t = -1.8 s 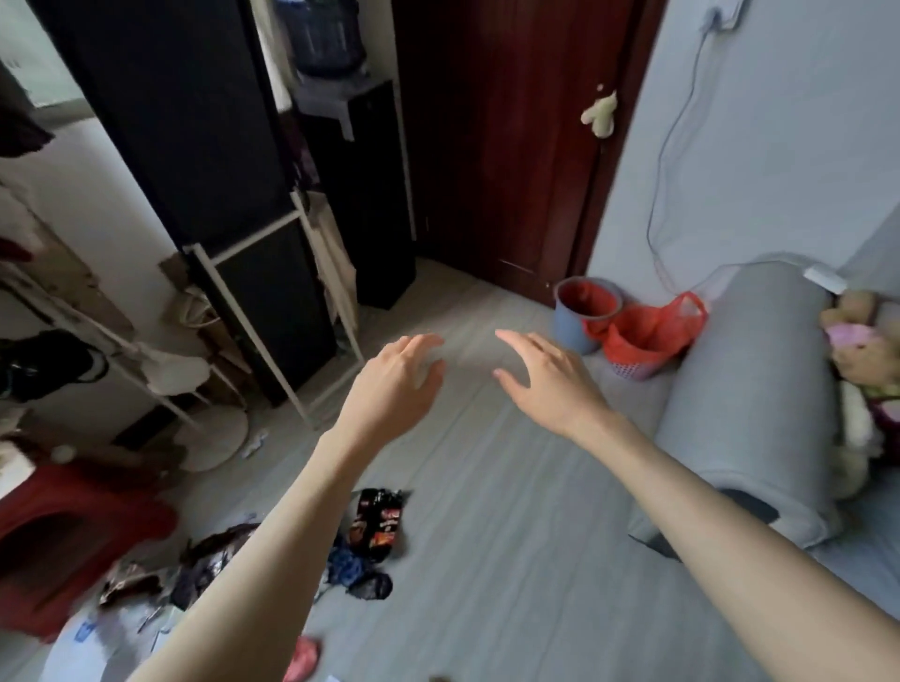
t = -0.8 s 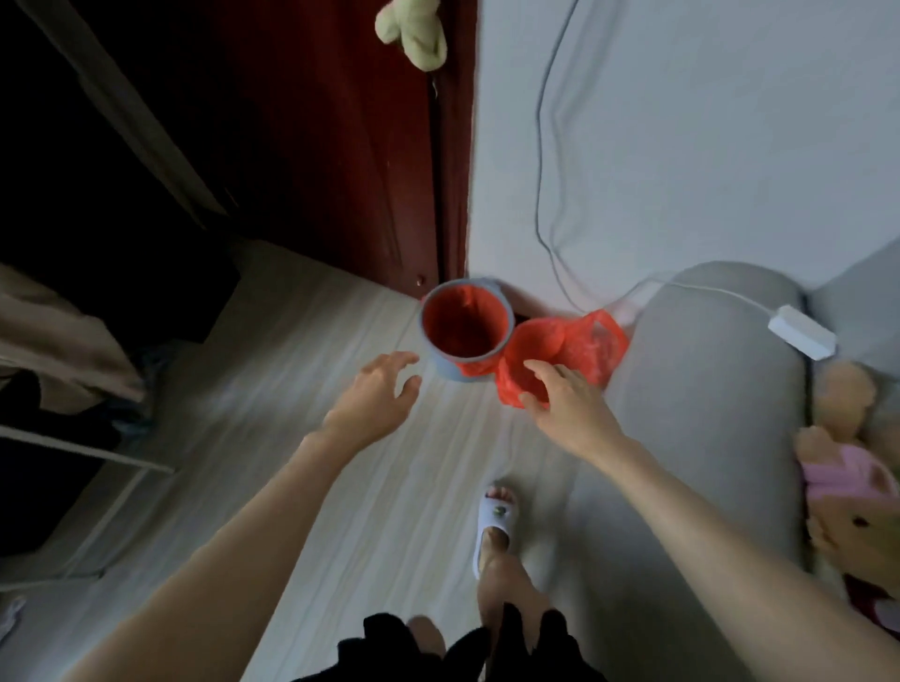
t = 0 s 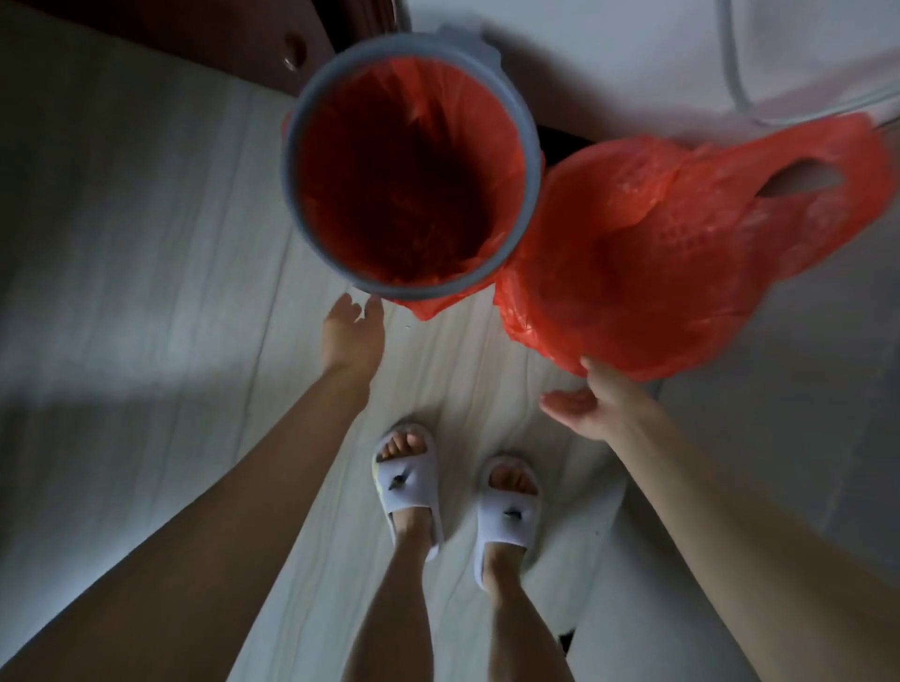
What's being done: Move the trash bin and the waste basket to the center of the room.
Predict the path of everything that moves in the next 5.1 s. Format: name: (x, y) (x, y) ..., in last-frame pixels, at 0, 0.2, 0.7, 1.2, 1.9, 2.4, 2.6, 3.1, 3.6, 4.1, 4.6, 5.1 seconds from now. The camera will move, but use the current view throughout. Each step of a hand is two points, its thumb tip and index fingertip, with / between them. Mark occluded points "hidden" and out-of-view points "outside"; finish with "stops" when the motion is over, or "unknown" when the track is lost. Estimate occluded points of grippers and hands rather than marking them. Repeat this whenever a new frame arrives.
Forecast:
gray trash bin with red liner: (411, 172) (409, 177) (357, 225) (36, 440) outside outside outside outside outside outside outside outside
mesh waste basket with red bag: (654, 260) (634, 259) (600, 271) (438, 389) hidden hidden hidden hidden hidden hidden outside outside
left hand: (374, 296)/(360, 302) (371, 279)/(375, 283) (337, 339)/(328, 341) outside unknown
right hand: (574, 357)/(560, 374) (561, 348)/(552, 327) (562, 367)/(562, 362) (481, 580)/(473, 603) unknown

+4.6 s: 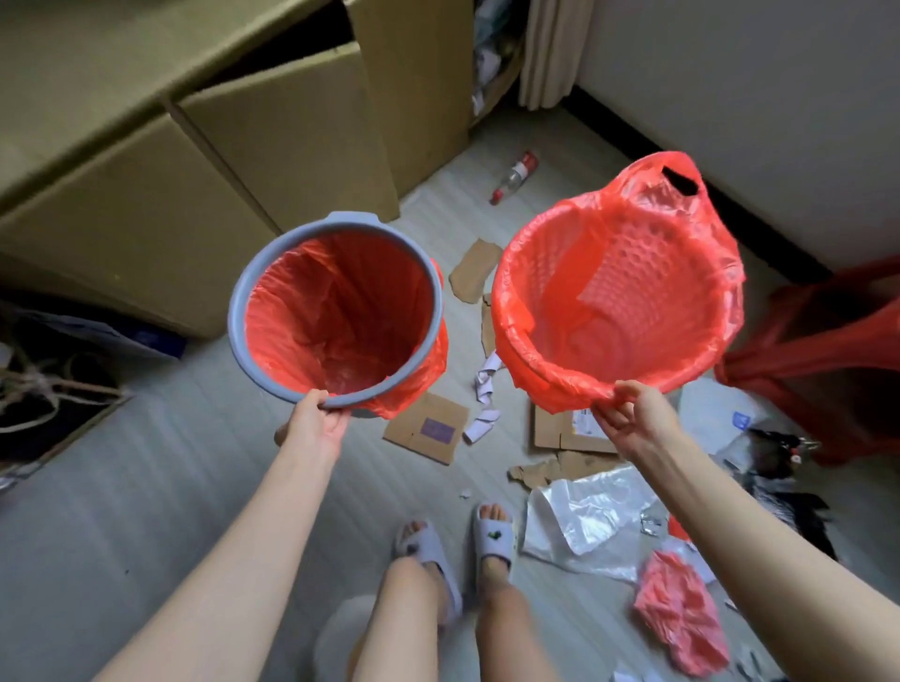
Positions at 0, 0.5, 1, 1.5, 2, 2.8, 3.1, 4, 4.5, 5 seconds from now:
gray trash bin with red liner: (337, 316) (355, 306) (347, 292) (346, 292) (346, 292) (346, 292) (346, 292) (346, 292) hidden hidden
mesh waste basket with red bag: (616, 298) (502, 300) (459, 312) (445, 337) (450, 334) (454, 338) (449, 337) (499, 351) (693, 535) outside
left hand: (332, 393)/(326, 394) (345, 358)/(342, 355) (355, 335)/(356, 334) (394, 358)/(397, 357) (419, 379)/(419, 374) (452, 377)/(447, 372) (438, 368)/(428, 363) (453, 373)/(458, 377) (608, 528)/(629, 528) outside
right hand: (610, 390)/(618, 392) (501, 362)/(504, 361) (466, 347)/(468, 349) (454, 370)/(451, 372) (490, 381)/(475, 386) (512, 390)/(504, 393) (488, 353)/(489, 359) (513, 389)/(515, 391) (669, 595)/(673, 599) outside

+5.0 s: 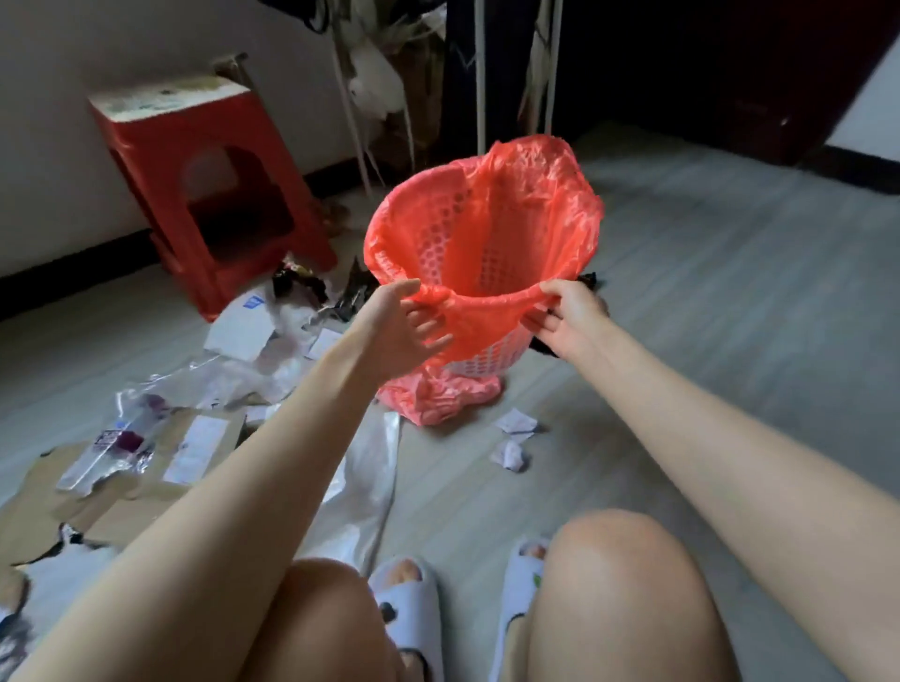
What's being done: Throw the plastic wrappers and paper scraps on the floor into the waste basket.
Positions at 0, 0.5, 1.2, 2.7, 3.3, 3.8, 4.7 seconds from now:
mesh waste basket with red bag: (482, 253) (589, 305) (604, 328) stops
pink plastic bag: (436, 395) (436, 395) (436, 395) (449, 394) (450, 292) (587, 243) (640, 327)
crumpled white paper scraps: (513, 437) (513, 437) (513, 437) (509, 434) (540, 287) (588, 317) hidden
left hand: (428, 287)/(448, 301) (534, 325)/(546, 334) (465, 399)/(471, 395) (443, 405)/(439, 397) (433, 301)/(430, 290) (552, 249)/(557, 234) (542, 322)/(532, 311)
right hand: (534, 298)/(538, 290) (607, 345)/(610, 335) (557, 414)/(551, 415) (508, 428)/(516, 426) (556, 294)/(553, 288) (670, 270)/(680, 264) (583, 349)/(593, 307)

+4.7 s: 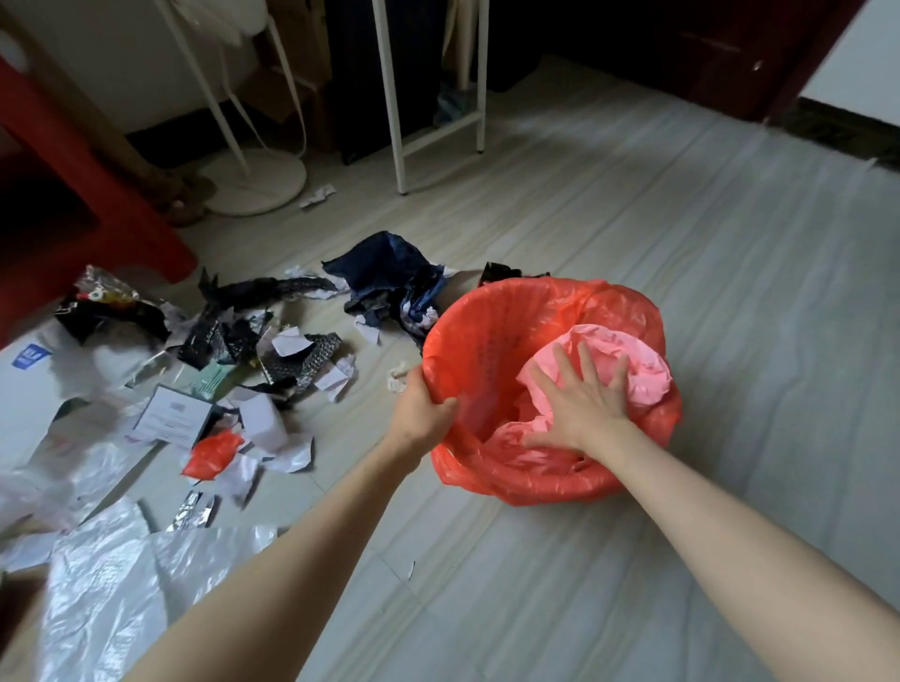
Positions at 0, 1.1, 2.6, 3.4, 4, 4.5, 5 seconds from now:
pink plastic bag: (598, 382) (523, 462) (505, 490) stops
white translucent plastic wrapper: (134, 591) (134, 591) (134, 591) outside (155, 655) (258, 643) (274, 676)
black and silver foil wrapper: (194, 510) (194, 510) (194, 510) (194, 510) (194, 510) (180, 579) (169, 627)
left hand: (450, 403)/(436, 377) (413, 433)/(400, 371) (166, 632)/(163, 576) outside/(175, 631) (162, 614)/(161, 599) (200, 613)/(191, 577) outside/(176, 620)
right hand: (517, 435)/(529, 358) (461, 492)/(460, 438) (236, 590)/(242, 533) (227, 598)/(257, 560) (292, 626)/(260, 607) (320, 592)/(329, 600) (326, 615)/(316, 599)

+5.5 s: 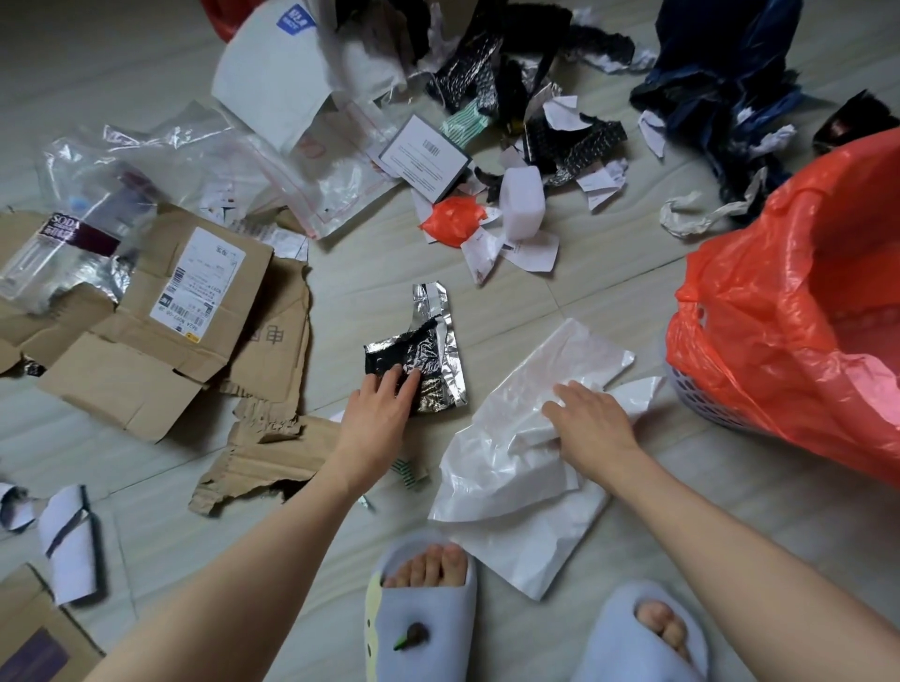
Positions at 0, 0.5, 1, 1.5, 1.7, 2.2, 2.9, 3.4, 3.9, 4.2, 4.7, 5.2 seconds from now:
white translucent plastic wrapper: (534, 453) (496, 366) (878, 88) outside outside (832, 373) (817, 375) outside stops
black and silver foil wrapper: (419, 360) (436, 216) outside outside outside outside outside outside (854, 335) (823, 340) (852, 341) (852, 341)
left hand: (375, 430)/(406, 374) (368, 288)/(403, 231) outside outside (835, 225)/outside (776, 208)/(899, 158) (745, 170)/outside outside (840, 401)/(874, 344) (856, 394)/(826, 360) outside unknown
right hand: (564, 419)/(543, 398) (557, 374)/(542, 387) outside/(840, 183) outside outside (788, 341)/(793, 290) (743, 355)/(735, 305) outside outside outside outside (848, 462)/(776, 428)

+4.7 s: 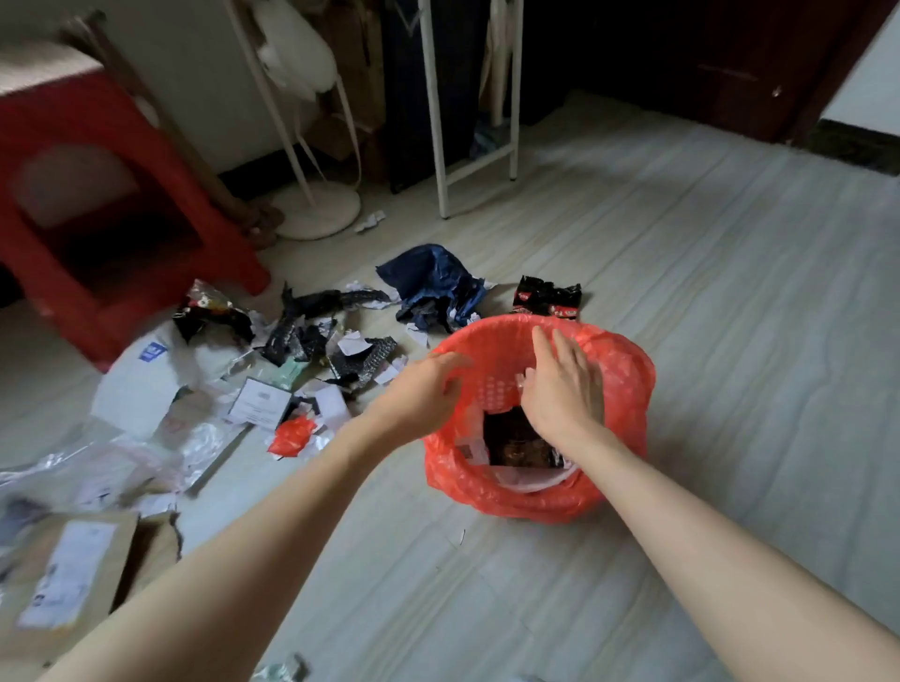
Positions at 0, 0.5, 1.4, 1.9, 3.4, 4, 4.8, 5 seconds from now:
white paper tag with QR code: (202, 667) (202, 667) (202, 667) (221, 646) (295, 565) (303, 562) (409, 397) (463, 365)
green striped wrapper strip: (281, 671) (281, 671) (281, 671) (281, 671) (448, 529) (413, 544) (506, 375) (511, 372)
left hand: (454, 372)/(475, 362) outside/(13, 533) (88, 677)/(116, 629) (215, 651)/(219, 602) (294, 556)/(294, 547) (302, 554)/(302, 545) (392, 388)/(396, 372) (457, 367)/(439, 328)
right hand: (534, 367)/(541, 318) (181, 556)/(219, 546) (166, 659)/(195, 623) (271, 671)/(268, 655) (452, 543)/(464, 533) (425, 549)/(431, 548) (519, 384)/(517, 382) (519, 353)/(522, 349)

